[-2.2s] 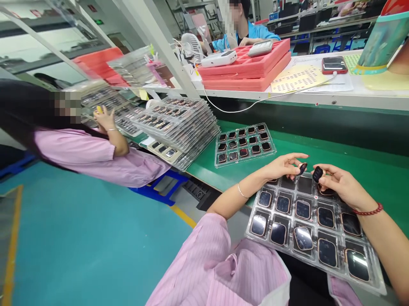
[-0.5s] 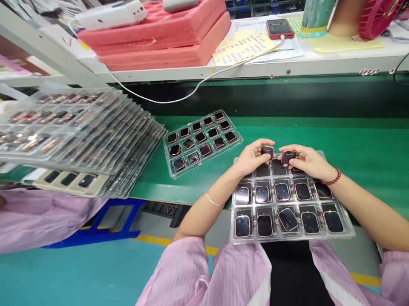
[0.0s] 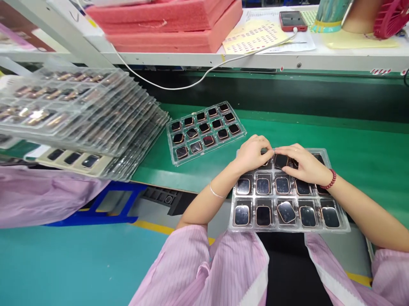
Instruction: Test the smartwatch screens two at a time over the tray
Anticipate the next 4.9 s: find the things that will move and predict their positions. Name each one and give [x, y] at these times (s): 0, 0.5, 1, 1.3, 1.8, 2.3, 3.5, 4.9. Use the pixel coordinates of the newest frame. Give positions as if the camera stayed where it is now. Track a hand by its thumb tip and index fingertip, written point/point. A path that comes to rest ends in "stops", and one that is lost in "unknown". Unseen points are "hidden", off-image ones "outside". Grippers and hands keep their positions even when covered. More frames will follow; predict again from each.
rose-gold smartwatch body: [300, 161] [300, 159] [282, 146] [284, 146] [284, 148] [281, 146] [286, 147] [279, 148]
rose-gold smartwatch body: hidden [318, 157] [302, 151] [300, 146] [299, 152] [302, 150] [301, 151] [303, 153]
left hand: [272, 151]/[270, 155] [299, 160]/[294, 155] [283, 146]/[287, 141] [282, 143]/[288, 135] [284, 147]/[289, 140] [280, 151]/[287, 139] [286, 149]/[285, 143] [282, 152]/[285, 145]
right hand: [283, 167]/[274, 153] [319, 160]/[317, 157] [299, 152]/[296, 144] [302, 150]/[297, 137] [302, 155]/[294, 144] [299, 154]/[295, 142] [296, 153]/[293, 147] [301, 155]/[294, 148]

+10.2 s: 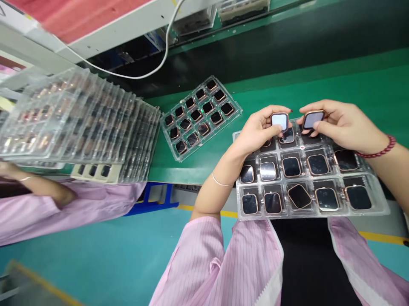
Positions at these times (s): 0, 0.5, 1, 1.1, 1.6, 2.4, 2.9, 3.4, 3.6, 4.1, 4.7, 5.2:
rose-gold smartwatch body: [313, 120] [312, 121] [312, 121] [312, 122] [318, 125] [323, 122] [319, 119] [318, 121] [315, 119] [315, 117] [317, 121] [312, 119]
left hand: [288, 128]/[291, 111] [286, 123]/[287, 107] [284, 119]/[284, 117] [283, 115]/[284, 116] [288, 112]/[290, 115] [291, 124]/[292, 115] [285, 124]/[290, 107] [285, 120]/[291, 105] [285, 125]/[291, 105] [283, 132]/[288, 111] [287, 127]/[289, 110] [289, 127]/[288, 112]

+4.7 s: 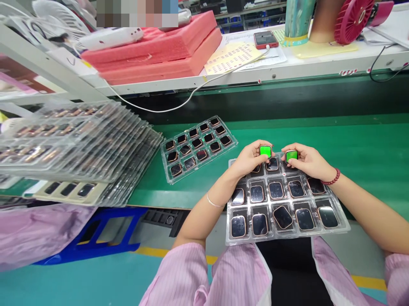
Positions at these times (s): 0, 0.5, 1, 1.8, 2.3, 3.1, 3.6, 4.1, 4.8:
rose-gold smartwatch body: [265, 151] [265, 153] [265, 151] [263, 142] [270, 153] stops
rose-gold smartwatch body: [291, 156] [288, 154] [289, 154] [299, 142] [294, 154] [292, 154] stops
left hand: [271, 159]/[272, 147] [273, 159]/[272, 149] [271, 161]/[272, 145] [261, 138]/[271, 145] [272, 160]/[277, 145] [272, 158]/[274, 147] [271, 159]/[274, 147] [274, 155]/[274, 150] [267, 162]/[273, 145]
right hand: [286, 163]/[281, 152] [287, 160]/[279, 148] [288, 161]/[280, 145] [301, 139]/[288, 145] [286, 164]/[284, 154] [287, 164]/[284, 152] [287, 164]/[283, 153] [285, 162]/[281, 155] [286, 166]/[282, 155]

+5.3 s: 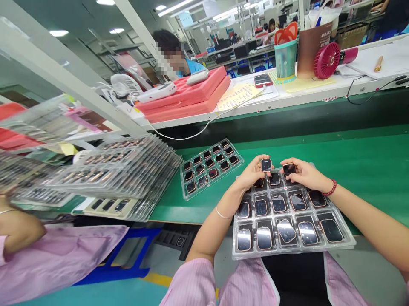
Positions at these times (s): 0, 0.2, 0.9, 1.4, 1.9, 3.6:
rose-gold smartwatch body: [266, 165] [260, 160] [292, 298] hidden [262, 163] hidden
rose-gold smartwatch body: [289, 169] [289, 171] [288, 170] [298, 165] hidden [342, 182]
left hand: [268, 178]/[269, 159] [265, 169]/[264, 155] outside/[330, 289] unknown
right hand: [288, 179]/[280, 167] [287, 178]/[281, 167] [288, 166]/[283, 161] [301, 157]/[291, 158] unknown

